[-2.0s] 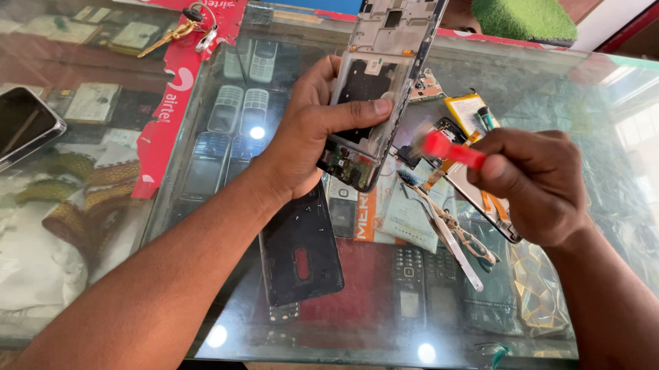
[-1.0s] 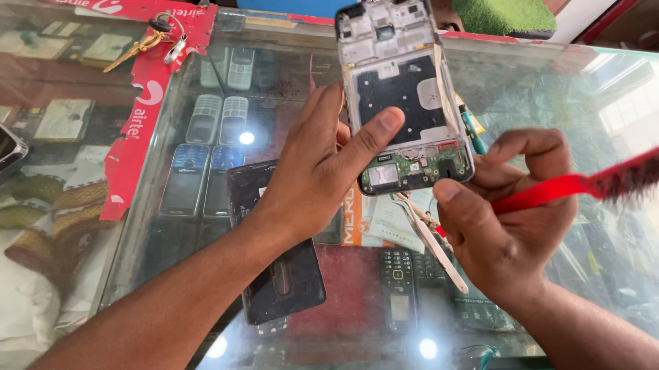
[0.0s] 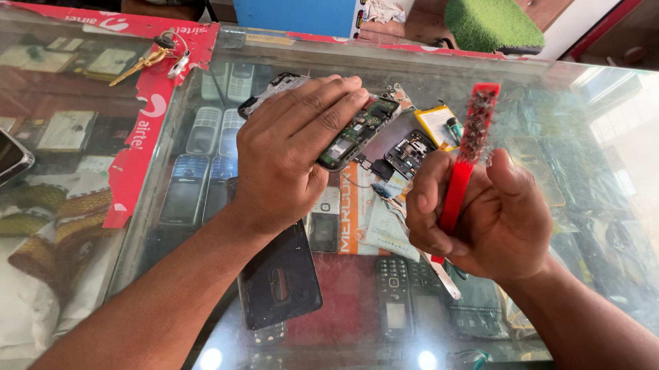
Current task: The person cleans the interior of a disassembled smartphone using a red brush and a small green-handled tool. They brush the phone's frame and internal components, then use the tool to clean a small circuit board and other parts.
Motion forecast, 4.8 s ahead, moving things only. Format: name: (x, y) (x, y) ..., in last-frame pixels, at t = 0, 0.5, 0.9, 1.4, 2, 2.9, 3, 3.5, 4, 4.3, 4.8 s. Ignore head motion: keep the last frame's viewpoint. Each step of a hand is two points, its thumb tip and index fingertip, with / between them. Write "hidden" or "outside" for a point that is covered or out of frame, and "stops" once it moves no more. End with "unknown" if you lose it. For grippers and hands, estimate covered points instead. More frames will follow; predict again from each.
disassembled smartphone frame: (319, 115) (322, 118) (328, 117) (328, 120) (331, 119) (329, 118) (332, 119) (325, 117) (324, 152) (355, 150) (339, 125)
red cleaning brush: (460, 180) (432, 156) (401, 197) (437, 170) (439, 175) (431, 178) (405, 202) (413, 195) (438, 187) (468, 152) (422, 172)
left hand: (323, 132)/(364, 90) (321, 134)/(361, 87) (329, 134)/(362, 91) (334, 134)/(371, 87) (356, 136)/(374, 93) (341, 131)/(372, 89) (336, 144)/(369, 94) (338, 139)/(361, 89) (364, 151)/(366, 121) (365, 148)/(374, 119) (346, 132)/(349, 108)
right hand: (507, 150)/(435, 202) (438, 175)/(414, 144) (414, 211)/(400, 181) (436, 192)/(423, 161) (438, 194)/(427, 165) (430, 201)/(424, 169) (420, 216)/(419, 175) (418, 214)/(423, 171) (403, 202)/(413, 175) (434, 163)/(430, 148) (425, 178)/(420, 152)

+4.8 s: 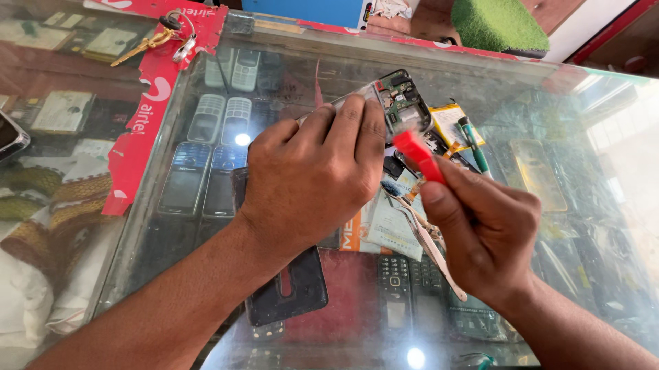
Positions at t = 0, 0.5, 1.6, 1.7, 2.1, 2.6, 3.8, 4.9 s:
disassembled smartphone frame: (350, 121) (349, 119) (355, 125) (353, 126) (346, 121) (358, 119) (382, 149) (352, 208)
red cleaning brush: (432, 173) (453, 159) (436, 171) (477, 144) (493, 138) (482, 184) (525, 144) (522, 135)
left hand: (356, 129)/(361, 105) (355, 132)/(361, 98) (353, 131)/(364, 101) (357, 129)/(367, 102) (355, 135)/(382, 103) (354, 132)/(392, 99) (411, 181)/(440, 172) (358, 160)/(372, 132)
right hand: (436, 179)/(431, 152) (441, 176)/(436, 148) (442, 182)/(433, 158) (469, 160)/(454, 134) (490, 153)/(479, 117) (478, 187)/(470, 147) (480, 142)/(453, 124) (525, 140)/(524, 139)

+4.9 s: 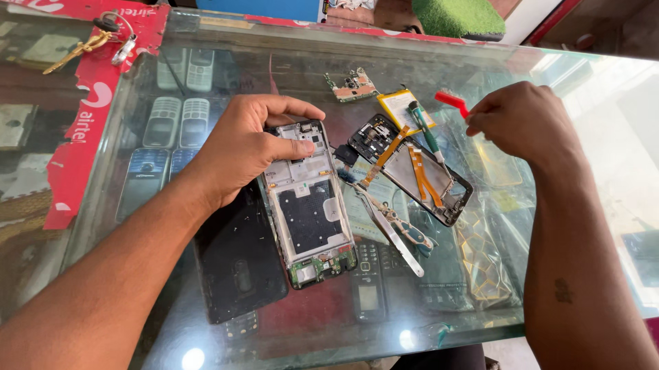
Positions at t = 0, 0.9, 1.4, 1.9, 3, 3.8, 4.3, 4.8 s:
disassembled smartphone frame: (309, 201) (308, 208) (321, 210) (320, 247) (328, 253) stops
red cleaning brush: (465, 113) (431, 177) stops
green-handled screwdriver: (429, 138) (455, 81) (397, 163) (456, 109) (386, 135) (389, 136) (341, 122) (354, 129)
left hand: (310, 152)/(322, 122) (305, 119)/(325, 116) (298, 132)/(324, 123) (295, 168)/(302, 166) (302, 170)/(303, 167) (294, 175)/(309, 172) stops
right hand: (476, 118)/(476, 117) (458, 104)/(441, 86) (353, 186)/(356, 166) (459, 104)/(434, 122) (383, 140)/(417, 106) (388, 149)/(424, 113) (343, 136)/(347, 76) (352, 135)/(378, 103)

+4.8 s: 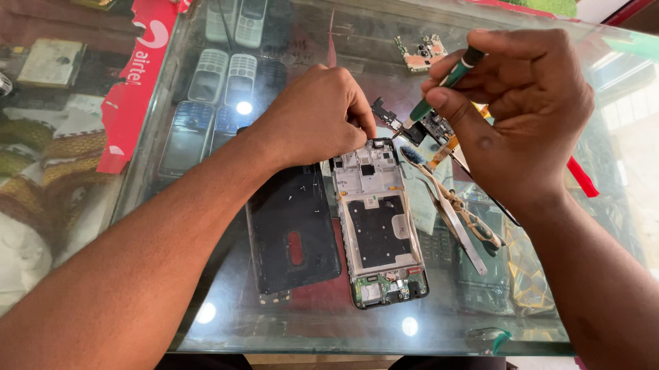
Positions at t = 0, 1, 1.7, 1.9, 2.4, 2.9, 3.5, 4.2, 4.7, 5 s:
green-handled screwdriver: (439, 90) (433, 93) (434, 94) (434, 90) (442, 90) (448, 86) (450, 88) (463, 80) (458, 83) (452, 85)
right hand: (440, 95)/(486, 58) (420, 103)/(457, 40) (418, 108)/(462, 35) (421, 103)/(468, 23) (430, 102)/(474, 25) (435, 102)/(486, 27) (445, 99)/(496, 28) (451, 92)/(511, 35) (446, 99)/(495, 50) (442, 103)/(490, 50)

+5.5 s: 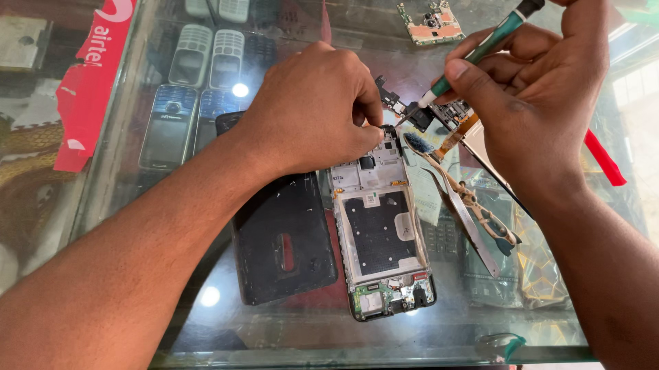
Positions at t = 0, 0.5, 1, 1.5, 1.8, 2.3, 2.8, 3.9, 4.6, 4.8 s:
disassembled smartphone frame: (379, 219) (380, 221) (379, 220) (379, 219) (377, 219) (378, 224) (376, 221) (379, 207) (389, 203) (389, 203)
green-handled screwdriver: (471, 61) (469, 62) (465, 63) (465, 62) (464, 62) (451, 86) (449, 105) (472, 119) (503, 107) (503, 107)
left hand: (366, 130)/(368, 124) (358, 128)/(369, 123) (356, 129)/(366, 122) (357, 130)/(367, 121) (359, 128)/(367, 121) (368, 138)/(360, 125) (376, 149)/(366, 122) (410, 116)/(414, 96) (410, 107)/(424, 78) (409, 107)/(423, 80)
right hand: (464, 70)/outside (462, 69)/outside (457, 65)/outside (458, 61)/outside (459, 57)/outside (419, 97)/(411, 83) (410, 133)/(405, 111) (441, 111)/(436, 132) (461, 126)/(459, 121) (458, 123)/(459, 121)

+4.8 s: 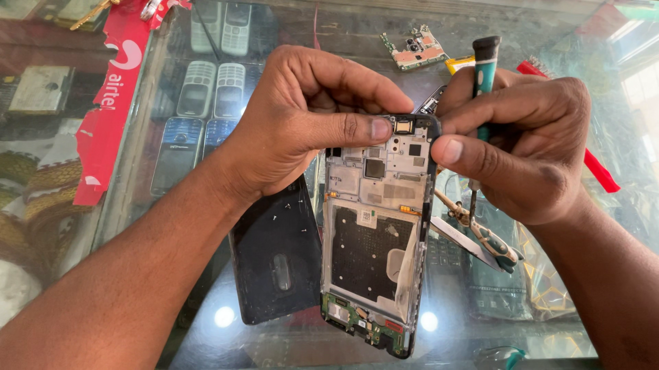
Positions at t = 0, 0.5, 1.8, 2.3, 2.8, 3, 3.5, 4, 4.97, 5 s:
disassembled smartphone frame: (375, 228) (378, 199) (381, 173) (384, 173) (388, 172) (390, 171) (398, 157) (396, 157) stops
green-handled screwdriver: (480, 128) (473, 122) (467, 117) (467, 115) (473, 113) (476, 112) (486, 108) (484, 110) (459, 120) (458, 122)
left hand: (387, 133)/(398, 107) (392, 119)/(401, 90) (329, 74)/(382, 60) (326, 73)/(387, 61) (321, 70)/(389, 61) (328, 64)/(380, 53) (333, 58)/(381, 46) (340, 51)/(382, 42) (373, 46)/(387, 32) (390, 51)/(399, 41)
right hand: (436, 146)/(439, 143) (444, 113)/(438, 131) (446, 84)/(430, 99) (447, 84)/(431, 96) (454, 84)/(438, 95) (460, 87)/(444, 100) (467, 73)/(447, 79) (464, 73)/(445, 73) (445, 90)/(428, 101) (445, 89)/(427, 101)

